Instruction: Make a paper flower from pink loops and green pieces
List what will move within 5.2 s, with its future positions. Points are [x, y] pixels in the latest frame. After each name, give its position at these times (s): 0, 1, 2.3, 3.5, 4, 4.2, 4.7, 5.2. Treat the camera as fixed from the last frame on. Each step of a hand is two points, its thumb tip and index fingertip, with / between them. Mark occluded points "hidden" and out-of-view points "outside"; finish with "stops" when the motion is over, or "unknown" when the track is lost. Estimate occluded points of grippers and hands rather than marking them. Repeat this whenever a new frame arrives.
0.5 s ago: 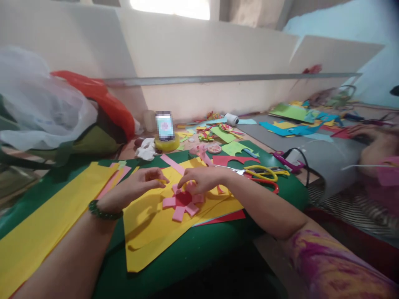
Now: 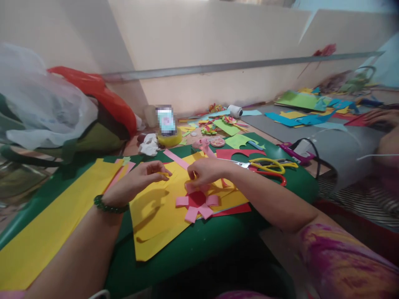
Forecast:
pink paper flower with red center: [197, 199] [177, 194] [181, 198] [181, 199] [181, 198] [182, 199] [183, 198] [181, 196]
pink glue gun: [201, 145] [201, 145] [190, 160] [190, 169] [190, 171] [191, 171] [199, 137] [196, 148]
left hand: [171, 178]/[164, 177] [169, 182]/[165, 180] [165, 216]/[182, 213] [163, 215]/[186, 213] [163, 215]/[181, 216] [162, 215]/[178, 218] [169, 215]/[183, 211] [172, 184]/[166, 183]
right hand: [189, 189]/[191, 181] [188, 180]/[191, 178] [196, 171]/[206, 166] [196, 182]/[204, 176] [195, 183]/[205, 177] [199, 180]/[207, 175] [193, 146]/[206, 152] [198, 162]/[212, 168]

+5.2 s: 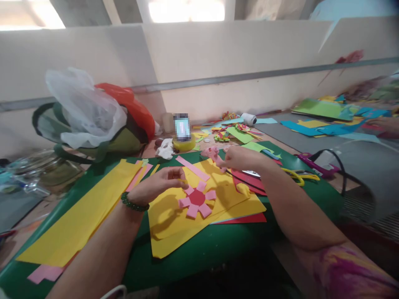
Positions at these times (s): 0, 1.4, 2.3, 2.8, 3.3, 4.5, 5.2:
small yellow paper loop: [185, 183] [189, 184] [194, 184] stops
left hand: [189, 186]/[183, 184] [191, 191]/[194, 191] [188, 195]/[191, 191] [190, 195]/[196, 188] [190, 196]/[196, 189] [190, 197]/[195, 194] [196, 205]/[194, 204]
right hand: [212, 167]/[226, 173] [191, 183]/[190, 182] [196, 179]/[195, 177] [198, 178]/[197, 177] [199, 178]/[197, 178] [202, 173]/[195, 178] [205, 185]/[199, 193]

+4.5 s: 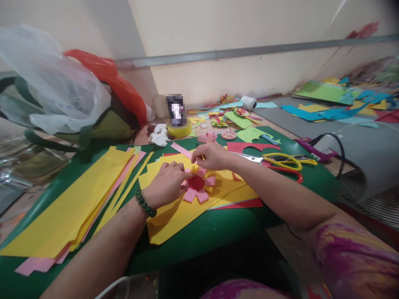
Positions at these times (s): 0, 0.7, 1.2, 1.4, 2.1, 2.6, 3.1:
pink paper flower with red center: [196, 183] [196, 183] [195, 183] [195, 183] [196, 184] [201, 190] [202, 181]
small yellow paper loop: [194, 169] [194, 170] [194, 171] [194, 171] [195, 170] [201, 170] [208, 169]
left hand: [186, 184]/[191, 180] [193, 191]/[191, 190] [192, 191]/[189, 191] [192, 191]/[189, 191] [194, 194]/[186, 191] [194, 182]/[185, 179] [202, 203]/[198, 204]
right hand: [198, 159]/[192, 164] [202, 172]/[195, 179] [203, 173]/[199, 179] [202, 164]/[194, 170] [203, 160]/[197, 164] [200, 172]/[208, 177] [201, 159]/[208, 166]

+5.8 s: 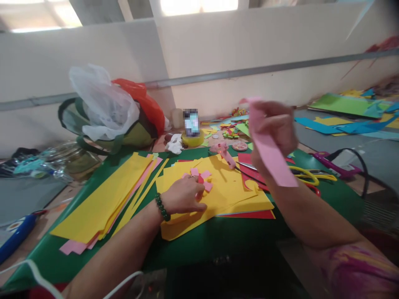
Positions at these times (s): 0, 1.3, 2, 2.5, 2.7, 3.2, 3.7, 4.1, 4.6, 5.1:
pink paper flower with red center: [199, 181] [197, 190] [193, 183] [147, 143] [174, 161] [193, 195] [197, 196] stops
long pink paper strip: [269, 149] [236, 183] stops
small yellow paper loop: hidden [197, 175] [189, 167] [148, 129] [186, 150] hidden hidden hidden hidden hidden
left hand: [204, 205]/[198, 201] [200, 192]/[195, 173] [192, 180]/[190, 174] [152, 144]/[147, 140] [175, 159]/[173, 141] [196, 189]/[203, 167] [194, 166]/[191, 166] [190, 165]/[190, 169] [191, 159]/[194, 161] [198, 158]/[197, 163]
right hand: [253, 125]/[248, 135] [206, 181]/[196, 172] [198, 172]/[193, 164] [209, 173]/[218, 179] [209, 148]/[208, 151] [210, 160]/[205, 161] [204, 166]/[198, 165] [203, 166]/[199, 164] [199, 156]/[199, 156] [199, 163]/[194, 164]

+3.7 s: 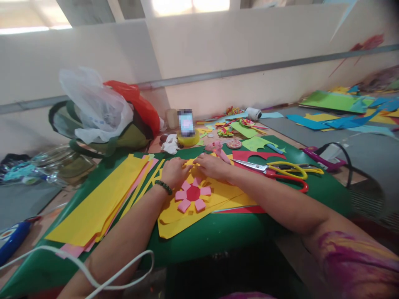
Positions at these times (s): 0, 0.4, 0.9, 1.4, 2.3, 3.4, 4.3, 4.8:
pink glue gun: [214, 146] [214, 146] [214, 146] [214, 146] [214, 144] [204, 158] [205, 154] [214, 147]
small yellow paper loop: [192, 162] [190, 162] [192, 156] [191, 161] [192, 173] [191, 175] [192, 174] [177, 153]
left hand: [190, 165]/[187, 165] [186, 164]/[186, 169] [186, 158]/[189, 160] [193, 157]/[192, 162] [190, 172]/[187, 177] [187, 176]/[184, 178] [187, 175]/[184, 178] [181, 156]/[175, 157]
right hand: [199, 165]/[194, 164] [198, 165]/[195, 163] [194, 155]/[194, 156] [194, 161]/[189, 164] [217, 154]/[224, 156] [205, 168]/[219, 163] [206, 162]/[218, 161] [213, 156]/[226, 161]

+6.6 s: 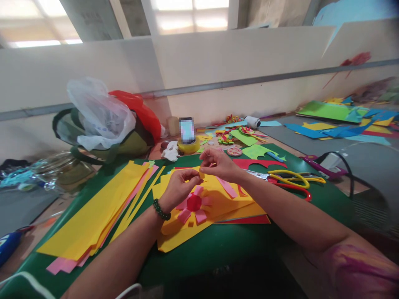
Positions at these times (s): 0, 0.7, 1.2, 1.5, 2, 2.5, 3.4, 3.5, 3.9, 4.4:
pink glue gun: [214, 154] [214, 154] [214, 154] [214, 154] [217, 147] [204, 158] [210, 175] stops
small yellow paper loop: [201, 174] [201, 174] [191, 175] [201, 203] [207, 209] [192, 193] hidden hidden hidden hidden
left hand: [202, 177]/[203, 181] [202, 177]/[202, 178] [193, 183]/[191, 180] [186, 207]/[191, 208] [199, 205]/[196, 205] [184, 209]/[185, 208] [190, 213]/[201, 215] [188, 213]/[197, 216] [192, 213]/[199, 214] [189, 212]/[193, 215]
right hand: [199, 171]/[202, 161] [198, 175]/[197, 158] [213, 176]/[226, 176] [220, 169]/[236, 170] [221, 154]/[224, 155] [202, 173]/[207, 168] [214, 186]/[223, 180] [216, 187]/[223, 182] stops

